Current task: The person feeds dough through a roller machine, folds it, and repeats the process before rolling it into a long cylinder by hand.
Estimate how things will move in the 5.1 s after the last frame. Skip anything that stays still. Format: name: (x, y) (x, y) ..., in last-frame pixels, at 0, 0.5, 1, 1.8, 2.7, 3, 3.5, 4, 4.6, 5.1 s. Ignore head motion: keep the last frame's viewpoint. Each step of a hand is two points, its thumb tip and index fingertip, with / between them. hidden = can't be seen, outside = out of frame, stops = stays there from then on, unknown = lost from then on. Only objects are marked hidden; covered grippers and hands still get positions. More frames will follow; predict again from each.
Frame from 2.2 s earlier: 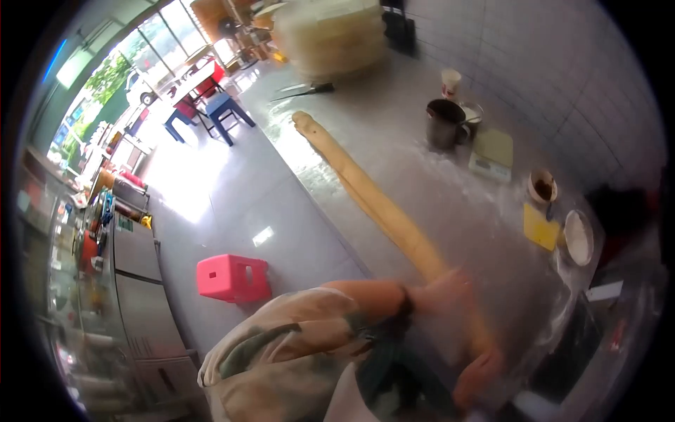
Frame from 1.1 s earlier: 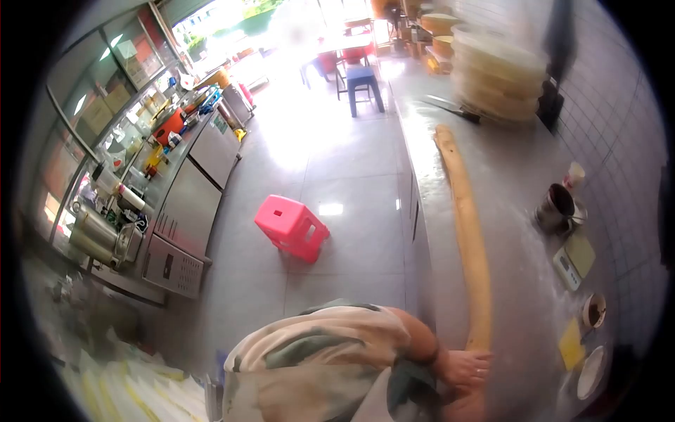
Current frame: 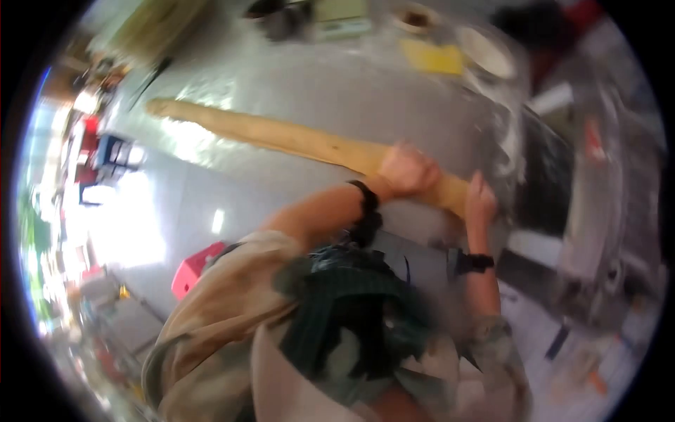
long yellow dough log: (322, 147) (342, 155) (342, 148) (356, 111) (324, 150) (333, 125) (269, 129) (238, 123) (217, 113) (184, 117)
left hand: (433, 171)/(426, 168) (441, 162)/(443, 148) (421, 162)/(428, 145) (355, 78)/(354, 70) (299, 121)/(308, 105) (303, 93)/(304, 83) (291, 114)/(298, 101) (217, 79)/(215, 69) (201, 88)/(206, 81) (165, 106)/(169, 95)
right hand: (478, 177)/(474, 183) (458, 154)/(465, 145) (448, 162)/(455, 149) (437, 83)/(444, 81) (401, 187)/(420, 168) (446, 106)/(463, 102) (440, 154)/(450, 141) (252, 89)/(262, 76) (238, 81)/(252, 74) (199, 113)/(203, 99)

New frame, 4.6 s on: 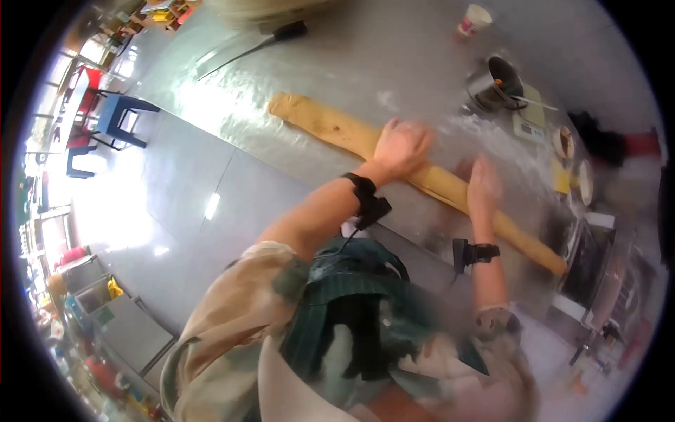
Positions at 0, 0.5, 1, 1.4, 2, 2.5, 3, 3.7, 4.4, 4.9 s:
long yellow dough log: (432, 179) (397, 169) (386, 152) (400, 135) (381, 119) (354, 124) (357, 121) (333, 113) (266, 96) (331, 120)
black-handled cleaver: (251, 47) (251, 47) (251, 47) (251, 47) (251, 47) (251, 47) (251, 47) (251, 47) (251, 47) (253, 66)
left hand: (428, 138)/(426, 126) (330, 118)/(332, 99) (297, 103)/(306, 84) (312, 78)/(322, 67) (275, 98)/(287, 76) (250, 103)/(261, 84) (254, 103)/(266, 78) (256, 119)/(266, 101) (192, 95)/(198, 72) (196, 99)/(205, 80)
right hand: (476, 161)/(478, 153) (412, 169)/(418, 151) (366, 144)/(374, 127) (374, 101)/(386, 92) (339, 117)/(355, 103) (308, 167)/(314, 163) (323, 105)/(328, 104) (297, 102)/(302, 94) (221, 72)/(230, 72) (291, 52)/(289, 49)

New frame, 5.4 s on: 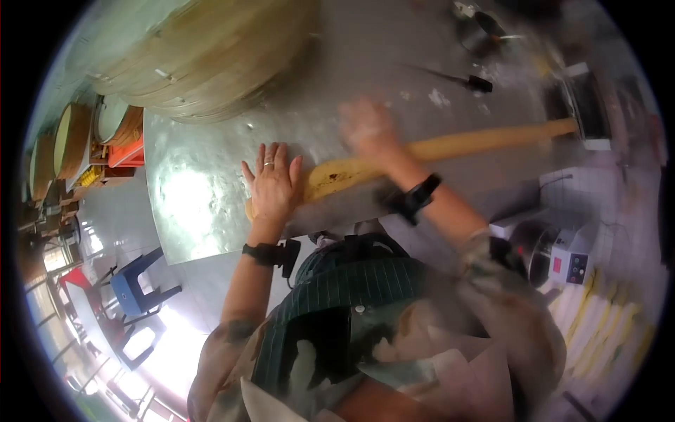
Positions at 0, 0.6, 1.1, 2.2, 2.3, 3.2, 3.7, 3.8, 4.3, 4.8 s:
long yellow dough log: (432, 149) (445, 139) (459, 139) (416, 159) (412, 169) (497, 157) (511, 142) (524, 150) (552, 140) (553, 132)
left hand: (294, 162)/(283, 146) (266, 163)/(264, 146) (269, 174)/(264, 150) (244, 184)/(244, 163) (310, 176)/(309, 158) (481, 143)/(475, 129) (483, 124)/(477, 111) (510, 134)/(506, 120) (550, 143)/(551, 126) (549, 125)/(546, 110)
right hand: (351, 126)/(351, 110) (314, 150)/(315, 125) (296, 157)/(299, 129) (398, 126)/(403, 108) (420, 153)/(426, 139) (519, 157)/(523, 146) (540, 135)/(543, 125) (544, 143)/(548, 133) (562, 139)/(565, 127) (567, 118)/(567, 109)

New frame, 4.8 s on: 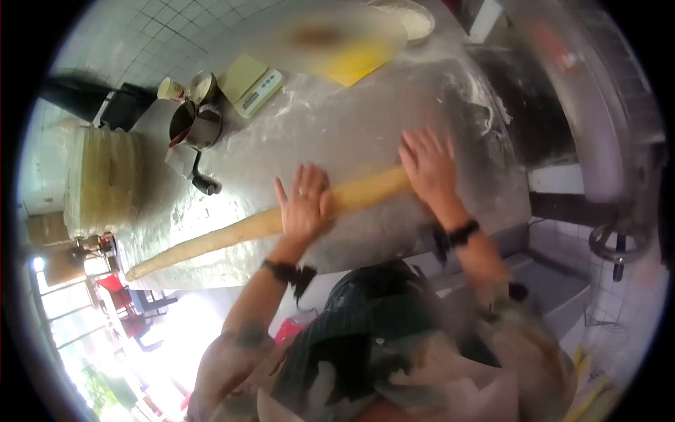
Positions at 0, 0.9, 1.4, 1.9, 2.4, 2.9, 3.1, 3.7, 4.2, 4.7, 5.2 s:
long yellow dough log: (276, 220) (274, 187) (277, 180) (307, 200) (317, 188) (340, 182) (352, 198) (353, 217) (340, 203) (337, 206) (348, 213)
left hand: (324, 192)/(314, 167) (331, 155)/(327, 125) (345, 165)/(343, 143) (380, 202)/(381, 178) (398, 171)/(398, 149) (414, 164)/(412, 137) (450, 188)/(457, 160) (427, 172)/(420, 149) (411, 140)/(401, 122) (413, 144)/(403, 130) (416, 172)/(411, 150)
right hand: (407, 150)/(415, 128) (409, 128)/(396, 98) (430, 171)/(418, 146) (399, 186)/(401, 160) (422, 156)/(421, 135) (430, 161)/(427, 140) (482, 182)/(481, 160) (449, 180)/(449, 158) (456, 125)/(461, 104) (458, 129)/(459, 114) (440, 154)/(441, 135)

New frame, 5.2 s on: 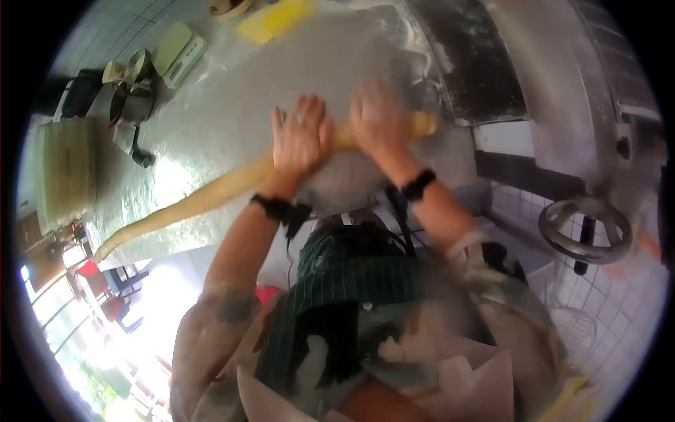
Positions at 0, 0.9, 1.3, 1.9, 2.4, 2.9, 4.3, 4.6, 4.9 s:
long yellow dough log: (251, 174) (183, 189) (173, 210) (159, 217) (134, 219) (125, 218) (114, 238) (116, 257) (107, 230)
left hand: (326, 126)/(321, 102) (228, 162)/(226, 144) (171, 193)/(163, 179) (169, 201)/(160, 185) (111, 211)/(106, 206) (107, 208)/(102, 201) (100, 234)/(99, 229) (106, 260)/(103, 252) (90, 228)/(88, 222)
right hand: (353, 104)/(358, 84) (270, 95)/(274, 71) (195, 192)/(192, 170) (202, 183)/(191, 166) (131, 196)/(124, 184) (118, 205)/(115, 195) (101, 224)/(101, 215) (120, 255)/(115, 246) (99, 213)/(95, 202)

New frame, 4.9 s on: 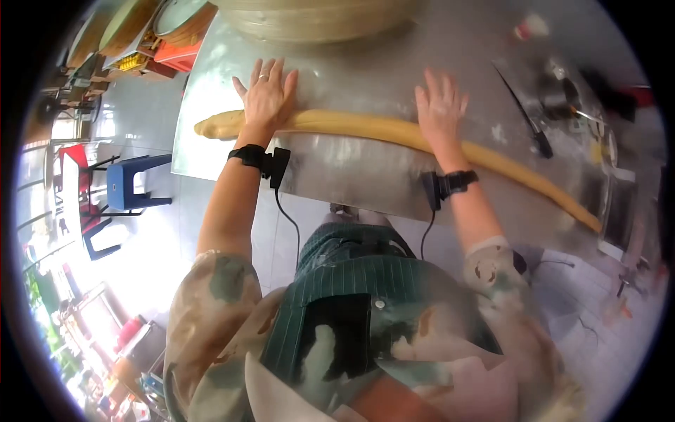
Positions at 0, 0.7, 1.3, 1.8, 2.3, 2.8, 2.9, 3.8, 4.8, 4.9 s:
long yellow dough log: (411, 135) (443, 163) (427, 172) (464, 181) (505, 168) (524, 198) (518, 198) (574, 218) (582, 225) (585, 219)
left hand: (291, 79)/(279, 64) (252, 114)/(253, 86) (209, 83)/(227, 72) (387, 141)/(393, 123) (395, 105)/(386, 87) (489, 172)/(484, 154) (485, 179)/(482, 161) (574, 208)/(575, 195) (585, 227)/(590, 214) (593, 209)/(595, 198)
right hand: (420, 95)/(427, 75) (373, 155)/(386, 127) (297, 157)/(311, 133) (464, 165)/(478, 154) (489, 136)/(499, 127) (551, 180)/(559, 173) (548, 199)/(558, 190) (590, 213)/(595, 205) (594, 230)/(596, 223) (605, 212)/(606, 206)

